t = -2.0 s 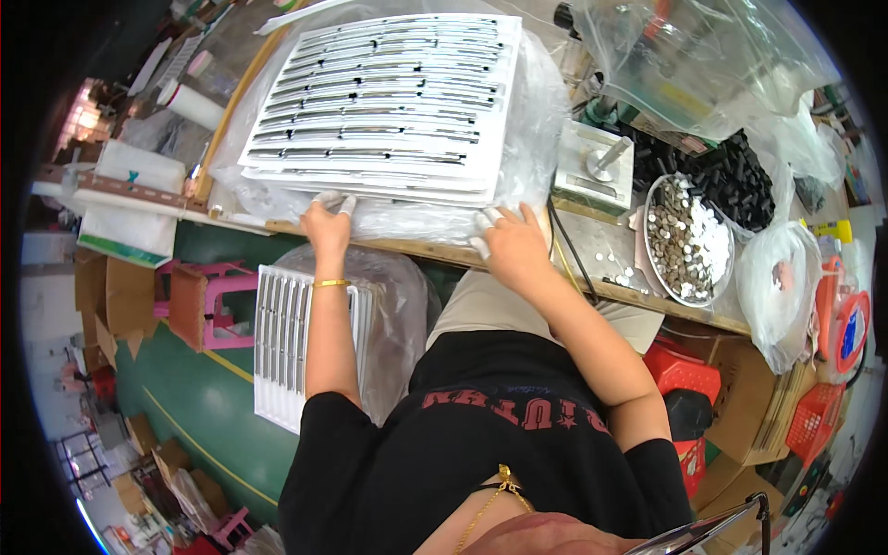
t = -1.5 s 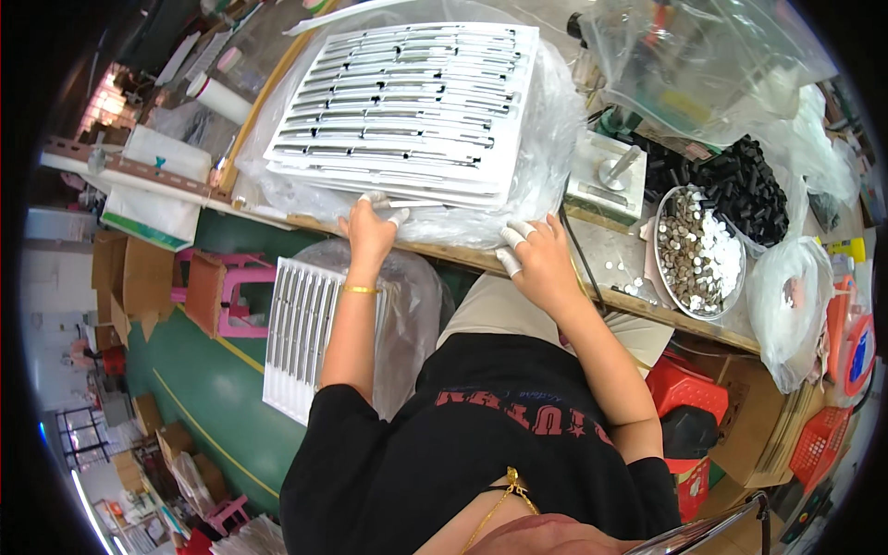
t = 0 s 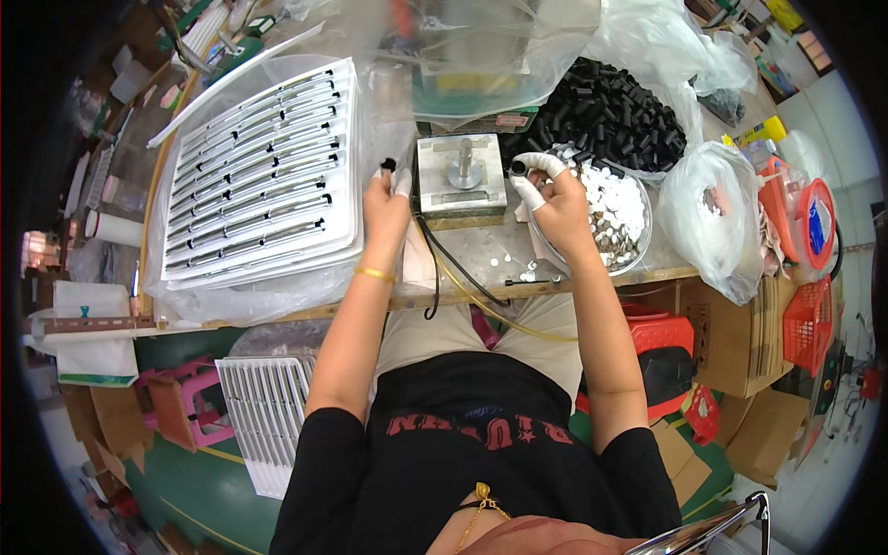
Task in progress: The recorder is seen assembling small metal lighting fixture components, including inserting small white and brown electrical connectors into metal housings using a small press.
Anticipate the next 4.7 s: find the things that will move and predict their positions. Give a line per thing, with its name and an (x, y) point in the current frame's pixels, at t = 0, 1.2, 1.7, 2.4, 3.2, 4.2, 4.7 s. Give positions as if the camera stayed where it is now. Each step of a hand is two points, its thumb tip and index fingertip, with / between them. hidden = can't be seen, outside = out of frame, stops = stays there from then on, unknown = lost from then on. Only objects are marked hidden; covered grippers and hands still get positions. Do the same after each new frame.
chrome metal tube: (387, 172) (394, 229) (412, 212) (442, 155) (453, 159) (454, 229) (565, 180)
black plastic insert: (519, 169) (471, 154) stops
left hand: (405, 175)/(398, 175) (422, 218)/(414, 204) (439, 205)/(433, 193) (464, 158)/(447, 150) (475, 162)/(461, 140) (452, 221)/(473, 192) (435, 160)/(439, 132)
right hand: (518, 181)/(522, 163) (587, 196)/(588, 187) (589, 225)/(592, 213) (589, 211)/(588, 205) (496, 161)/(496, 157) (457, 245)/(458, 228) (535, 196)/(530, 179)

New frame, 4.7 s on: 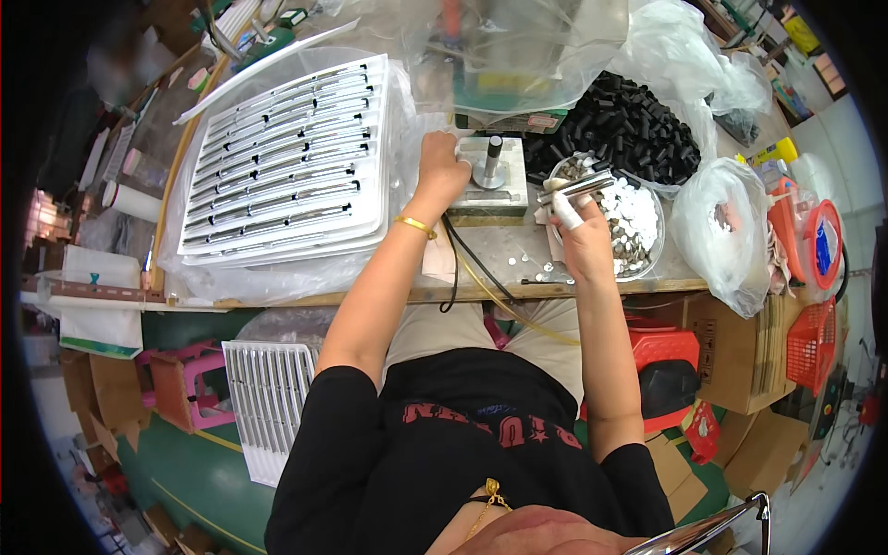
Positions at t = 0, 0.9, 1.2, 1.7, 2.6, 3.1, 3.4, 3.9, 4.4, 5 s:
chrome metal tube: (583, 185) (559, 145) (595, 174) (600, 203) (595, 186) (558, 161) (546, 152) (499, 167) (491, 157) (489, 168)
left hand: (460, 160)/(465, 133) (504, 178)/(493, 166) (480, 223)/(473, 221) (474, 217)/(473, 217) (489, 186)/(468, 162) (503, 200)/(484, 182) (503, 202)/(487, 182) (500, 204)/(489, 182) (498, 182)/(475, 171) (505, 185)/(483, 165)
right hand: (554, 198)/(550, 182) (531, 157)/(535, 142) (564, 182)/(567, 168) (574, 208)/(579, 192) (563, 196)/(570, 177) (527, 170)/(535, 148) (516, 163)/(522, 140) (505, 187)/(504, 169) (527, 187)/(533, 160) (570, 149)/(575, 141)

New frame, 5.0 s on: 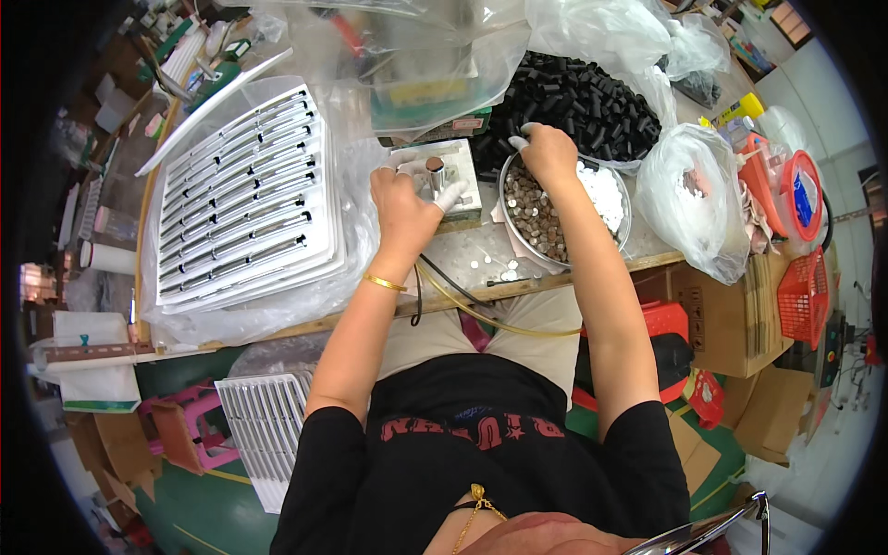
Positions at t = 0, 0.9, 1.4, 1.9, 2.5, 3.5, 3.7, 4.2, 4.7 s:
chrome metal tube: (436, 175) (385, 229) (374, 242) (369, 246) (348, 254) (397, 220) (408, 192) (421, 191) (429, 187)
chrome metal tube: (277, 246) (277, 246) (277, 246) (277, 246) (277, 246) (425, 266) (503, 167) (444, 157) (437, 158)
left hand: (455, 190)/(429, 173) (420, 223)/(408, 210) (410, 236)/(397, 216) (402, 238)/(391, 220) (372, 245)/(358, 223) (428, 235)/(425, 208) (441, 209)/(420, 185) (449, 211)/(424, 204) (444, 200)/(420, 195)
right hand: (519, 140)/(524, 131) (437, 186)/(438, 162) (574, 224)/(580, 221) (569, 224)/(572, 215) (446, 164)/(450, 155) (455, 232)/(431, 205) (465, 183)/(465, 157) (430, 183)/(432, 157) (442, 183)/(448, 156)

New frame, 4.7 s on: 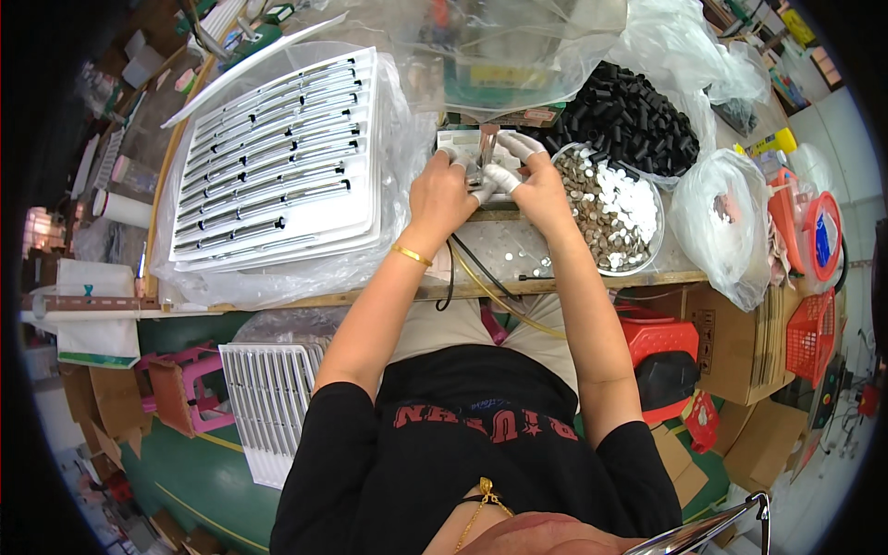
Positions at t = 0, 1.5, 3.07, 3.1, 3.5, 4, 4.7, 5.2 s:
chrome metal tube: (473, 173) (439, 191) (429, 214) (427, 215) (313, 205) (294, 202) (324, 191) (419, 194)
chrome metal tube: (487, 146) (434, 169) (433, 199) (431, 200) (310, 188) (296, 191) (335, 170) (432, 187)
chrome metal tube: (316, 190) (316, 190) (316, 190) (316, 190) (319, 189) (322, 189) (373, 169) (458, 187)
black plastic insert: hidden (545, 143) (496, 161) stops
left hand: (487, 188)/(463, 179) (464, 166)/(450, 147) (453, 202)/(449, 182) (453, 206)/(449, 183) (326, 200)/(322, 180) (284, 209)/(305, 181) (369, 183)/(367, 158) (459, 193)/(452, 180)
right hand: (490, 170)/(498, 145) (536, 157)/(539, 139) (605, 210)/(612, 204) (603, 210)/(611, 205) (605, 209)/(610, 206) (606, 212)/(606, 205) (566, 168)/(564, 157) (519, 180)/(497, 154)

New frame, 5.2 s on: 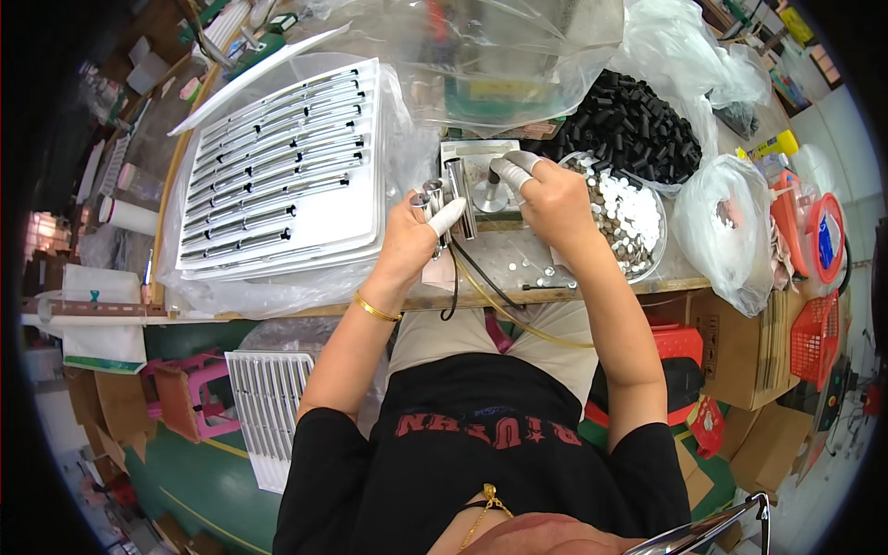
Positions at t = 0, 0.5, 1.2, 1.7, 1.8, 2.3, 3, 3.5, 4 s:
chrome metal tube: (422, 205) (461, 240) (489, 220) (488, 219) (485, 217) (475, 218) (470, 183) (467, 216) (418, 221)
chrome metal tube: (434, 198) (476, 236) (490, 206) hidden hidden hidden (486, 174) (486, 202) (429, 209)
chrome metal tube: (459, 198) (506, 268) (566, 153) (504, 163) (504, 157) (491, 151) (494, 162) (502, 180) (447, 202)
left hand: (461, 205)/(454, 192) (504, 253)/(496, 236) (483, 214)/(478, 202) (479, 220)/(475, 209) (475, 217)/(474, 205) (472, 216)/(476, 198) (502, 178)/(491, 161) (506, 192)/(490, 158) (449, 200)/(445, 185)
right hand: (520, 190)/(498, 164) (501, 217)/(475, 185) (522, 153)/(505, 134) (478, 190)/(482, 164) (479, 184)/(484, 163) (472, 167)/(480, 146) (557, 146)/(559, 132) (535, 131)/(552, 126) (522, 171)/(521, 146)

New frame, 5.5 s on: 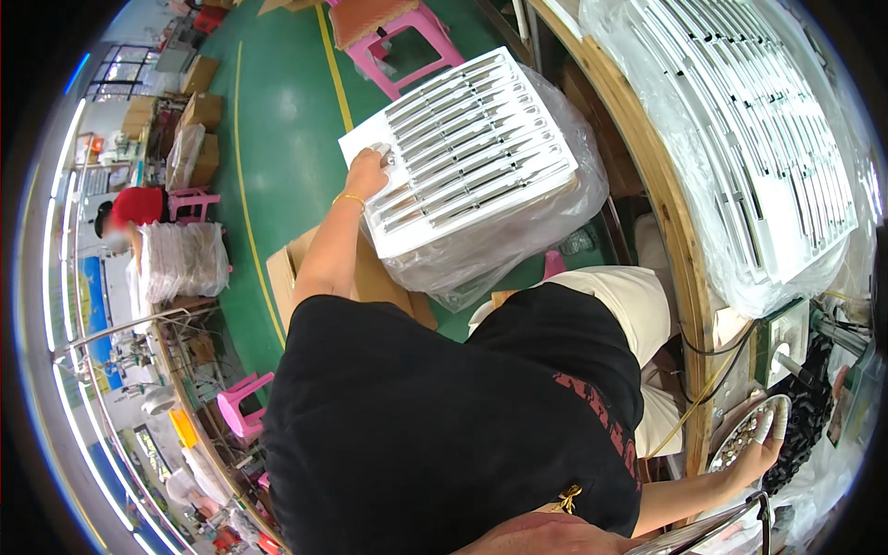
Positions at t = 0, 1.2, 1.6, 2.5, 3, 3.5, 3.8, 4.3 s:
left hand: (380, 168)/(386, 153) (763, 271)/(805, 264) (748, 332)/(774, 329) unknown
right hand: (769, 418)/(781, 405) (750, 450)/(755, 448) (743, 456)/(748, 455) (749, 451)/(757, 444) (752, 437)/(760, 430) (756, 432)/(763, 423) stops

